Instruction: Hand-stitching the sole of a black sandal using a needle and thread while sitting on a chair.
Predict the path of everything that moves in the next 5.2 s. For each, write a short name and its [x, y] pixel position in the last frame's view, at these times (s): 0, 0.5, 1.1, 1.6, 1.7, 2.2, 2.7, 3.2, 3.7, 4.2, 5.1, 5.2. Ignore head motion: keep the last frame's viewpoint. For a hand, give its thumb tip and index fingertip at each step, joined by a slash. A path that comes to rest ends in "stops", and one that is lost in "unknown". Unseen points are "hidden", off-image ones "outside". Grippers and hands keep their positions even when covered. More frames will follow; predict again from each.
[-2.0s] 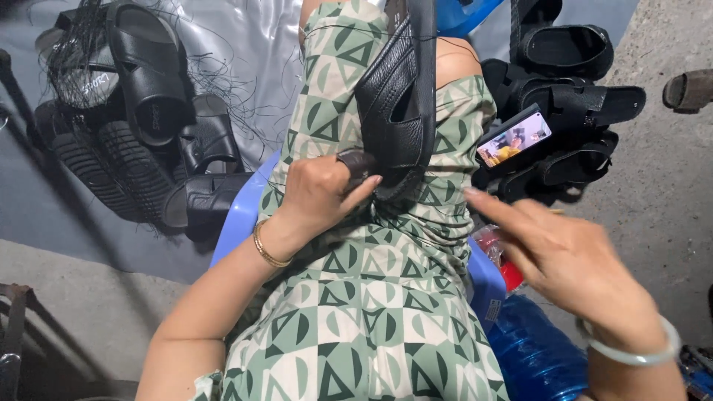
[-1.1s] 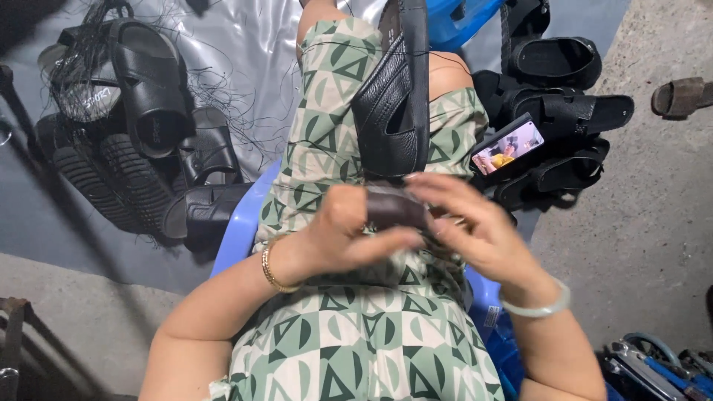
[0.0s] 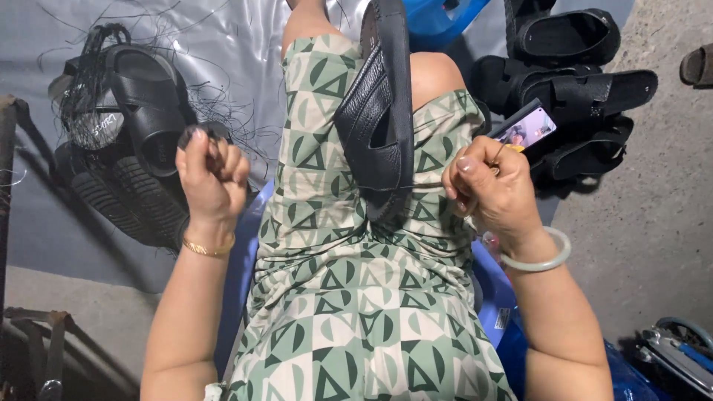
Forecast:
black slide sandal: [380, 111] [380, 111] [406, 108] [398, 105] [399, 104] [400, 105] [400, 106] [398, 106] [398, 107] [398, 107] [402, 109] [403, 111]
stitching awl with pale handle: [490, 170] [463, 194] [437, 215] [427, 215] [428, 213] [427, 214] [429, 215] [429, 215] [427, 216] [428, 215] stops
left hand: [201, 129]/[211, 157] [366, 188]/[345, 130] [419, 202]/[402, 146] [409, 201]/[392, 145] [409, 202]/[393, 144] [408, 201]/[394, 145] [408, 201]/[393, 145] [405, 201]/[390, 145] [405, 203]/[390, 152] [406, 201]/[390, 151] [408, 203]/[401, 162] [411, 204]/[403, 162]
right hand: [462, 158]/[468, 183] [461, 207]/[450, 177] [416, 213]/[430, 190] [407, 214]/[421, 186] [407, 215]/[422, 187] [407, 213]/[424, 190] [409, 214]/[424, 190] [407, 214]/[423, 191] stops

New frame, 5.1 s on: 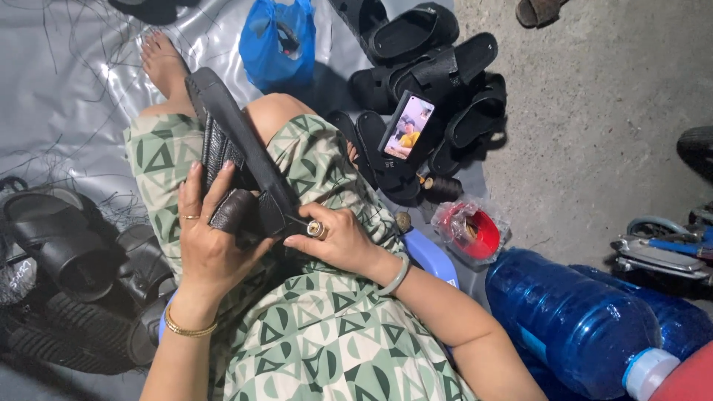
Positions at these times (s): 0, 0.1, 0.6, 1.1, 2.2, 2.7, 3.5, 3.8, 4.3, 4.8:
black slide sandal: [241, 154] [243, 155] [241, 155] [241, 154] [235, 161] [222, 166] [221, 161] [224, 159] [222, 161] [219, 176]
stitching awl with pale handle: [314, 228] [316, 230] [315, 229] [315, 228] [640, 216] [338, 231] [324, 235] [313, 235] [294, 240] [299, 238]
black stitching thread: hidden hidden hidden hidden [504, 184] hidden hidden hidden hidden [252, 247]
left hand: [277, 231]/[250, 199] [279, 230]/[253, 198] [279, 229]/[253, 197] [277, 229]/[254, 197] [282, 235]/[252, 197] [269, 239]/[240, 209] [269, 236]/[239, 203] [267, 238]/[239, 221] [260, 239]/[243, 208] [218, 263]/[222, 279]
right hand: [289, 243]/[298, 218] [290, 243]/[299, 217] [290, 242]/[299, 218] [289, 242]/[301, 217] [657, 166]/[655, 173] [342, 238]/[301, 221] [347, 236]/[286, 225] [324, 241]/[278, 229] [301, 249]/[272, 237] [296, 246]/[270, 229]

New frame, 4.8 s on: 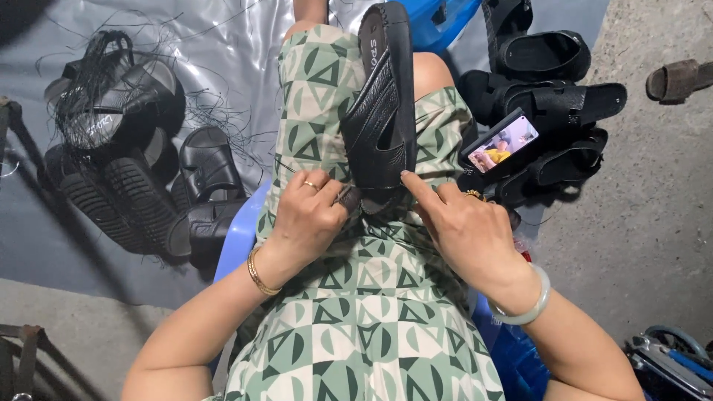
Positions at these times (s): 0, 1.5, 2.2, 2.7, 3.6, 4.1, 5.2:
stitching awl with pale handle: [432, 198] [473, 237] [415, 180] [430, 184] [461, 192] [446, 194] [472, 192]
black stitching thread: [377, 188] [364, 196] [379, 194] [378, 192] [381, 189] [382, 188] [384, 182]
left hand: [341, 189]/[335, 206] [339, 203]/[338, 203] [373, 202]/[359, 172] [381, 206]/[365, 175] [341, 197]/[332, 201] [345, 191]/[338, 195] [232, 112]/[241, 132]
right hand: [424, 205]/[409, 178] [412, 206]/[394, 182] [420, 182]/[423, 169] [429, 179]/[410, 177] [435, 188]/[435, 176] [430, 196]/[427, 188] [457, 182]/[454, 196]

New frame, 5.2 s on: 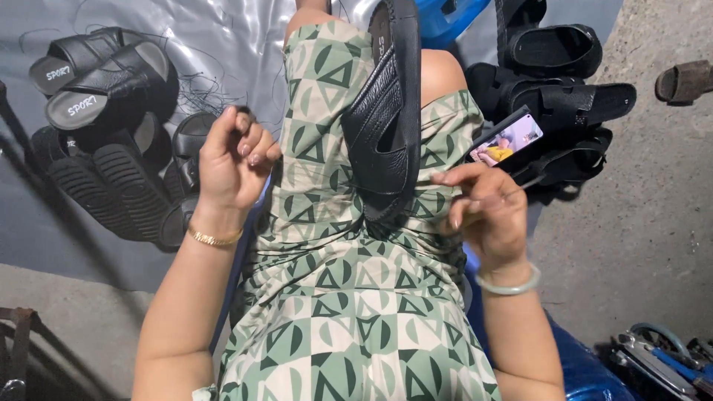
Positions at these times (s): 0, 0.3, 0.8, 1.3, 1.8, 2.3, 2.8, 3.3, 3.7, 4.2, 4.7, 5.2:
black slide sandal: [385, 108] [385, 108] [385, 108] [385, 108] [385, 108] [392, 107] [393, 104] [391, 106] [387, 111] [387, 115] [387, 121] [394, 124]
stitching awl with pale handle: [481, 204] [504, 205] [446, 239] [457, 182] [444, 255] [476, 215] [469, 208] [455, 202] [439, 201] [443, 205] [431, 197] [465, 203]
black stitching thread: [390, 189] [392, 194] [403, 210] [398, 217] [337, 194] [329, 191] [329, 189] [332, 192] [341, 197] [387, 213] [389, 201] [399, 200]
left hand: [231, 109]/[241, 130] [237, 102]/[246, 122] [385, 223]/[374, 211] [388, 250]/[391, 257] [282, 179]/[283, 168] [393, 225]/[378, 206] [388, 223]/[374, 214] [380, 218]/[374, 223] [388, 220]/[381, 207] [387, 259]/[384, 251] [376, 203]/[374, 199] [394, 212]/[379, 187]
right hand: [467, 194]/[461, 206] [481, 186]/[477, 193] [415, 220]/[413, 221] [431, 162]/[430, 178] [398, 249]/[400, 258] [461, 223]/[436, 193] [471, 218]/[430, 189] [475, 209]/[419, 183] [431, 207]/[417, 198] [433, 209]/[418, 180] [432, 199]/[416, 178] [487, 203]/[428, 176]

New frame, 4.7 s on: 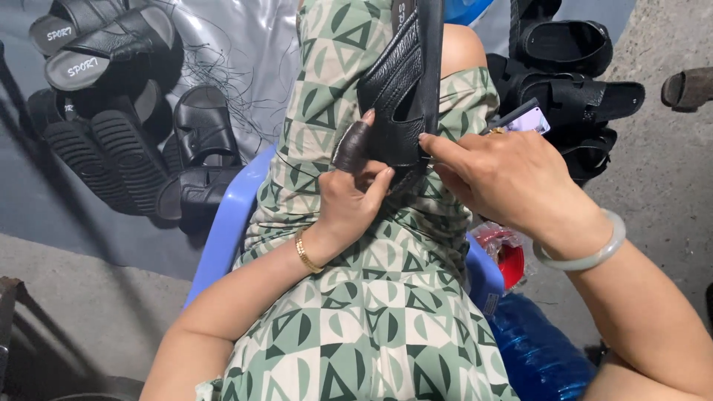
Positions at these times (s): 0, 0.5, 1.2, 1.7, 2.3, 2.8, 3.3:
stitching awl with pale handle: [446, 163] [481, 170] [520, 159] [499, 165] [495, 180] [478, 176] hidden
black stitching thread: [401, 168] [413, 166] [455, 159] [366, 150] [359, 155] [359, 155] [340, 149]
left hand: [388, 170]/[386, 165] [406, 179]/[393, 150] [298, 160]/[299, 145] [263, 111]/[281, 109] [267, 109]/[287, 106] [263, 109]/[283, 108] [197, 90]/[211, 91]
right hand: [447, 165]/[432, 142] [504, 171]/[445, 140] [496, 141]/[489, 143] [458, 170]/[460, 156] [452, 178]/[452, 171] [460, 161]/[462, 161] [647, 150]/[657, 132]

